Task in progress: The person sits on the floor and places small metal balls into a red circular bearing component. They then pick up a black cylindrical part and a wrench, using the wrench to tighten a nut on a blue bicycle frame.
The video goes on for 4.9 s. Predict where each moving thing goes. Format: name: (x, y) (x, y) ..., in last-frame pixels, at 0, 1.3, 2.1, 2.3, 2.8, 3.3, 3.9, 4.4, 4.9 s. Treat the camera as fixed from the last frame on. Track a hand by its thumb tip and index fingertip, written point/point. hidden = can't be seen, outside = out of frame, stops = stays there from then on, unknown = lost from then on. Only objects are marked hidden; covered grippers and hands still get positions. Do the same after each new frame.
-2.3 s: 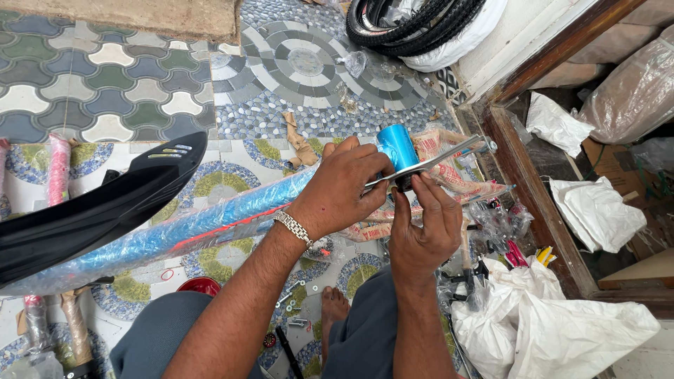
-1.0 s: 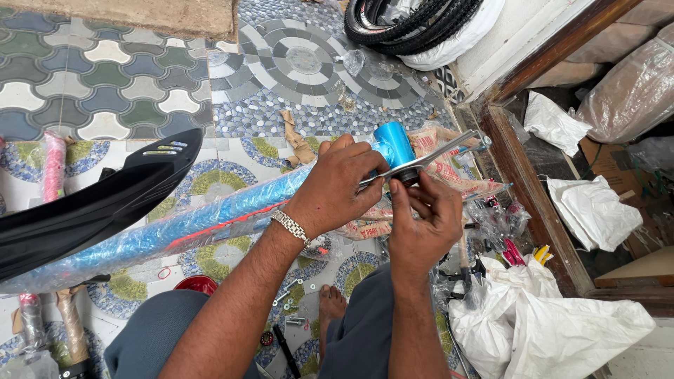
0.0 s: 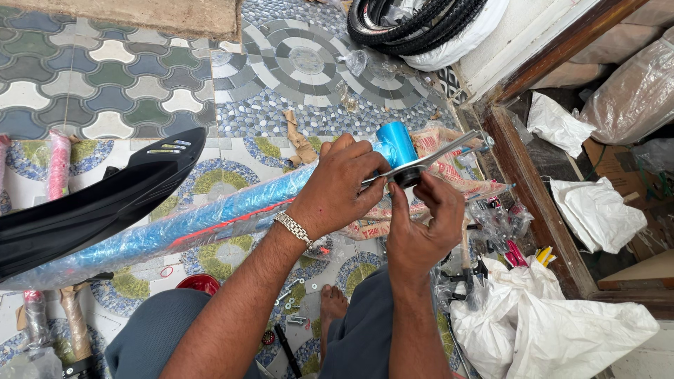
right hand: (393, 186)/(421, 175) (399, 192)/(440, 176) (397, 187)/(422, 176) (395, 193)/(432, 182) (395, 189)/(421, 181) (393, 195)/(429, 181) (396, 187)/(423, 178) (397, 190)/(425, 181) (399, 190)/(432, 179)

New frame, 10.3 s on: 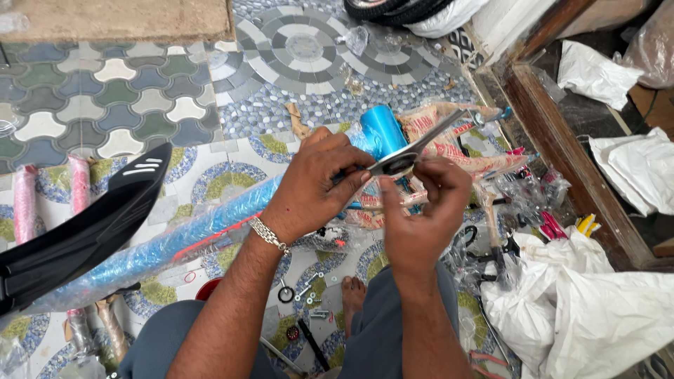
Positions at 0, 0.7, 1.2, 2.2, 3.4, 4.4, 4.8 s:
flat silver wrench: (411, 147) (409, 146) (409, 146) (403, 145) stops
black cylindrical threaded cup: (399, 164) (397, 163) (398, 161) (389, 162) (388, 155) stops
right hand: (382, 178)/(418, 164) (382, 171)/(415, 157) (393, 166)/(417, 155) (385, 171)/(410, 154) (383, 172)/(399, 151) (379, 169)/(408, 155) (379, 168)/(406, 152)

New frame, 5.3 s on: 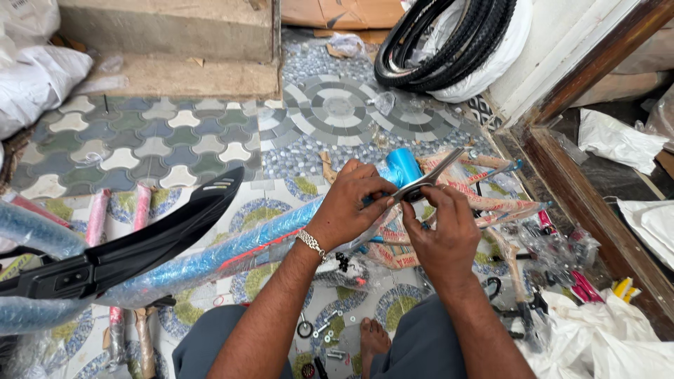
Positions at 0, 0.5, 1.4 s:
black cylindrical threaded cup: (414, 194) (414, 192) (427, 188)
left hand: (391, 203)/(393, 194) (391, 203)/(391, 195) (378, 211)/(380, 194)
right hand: (407, 203)/(428, 189) (416, 208)/(417, 189) (439, 186)/(445, 189)

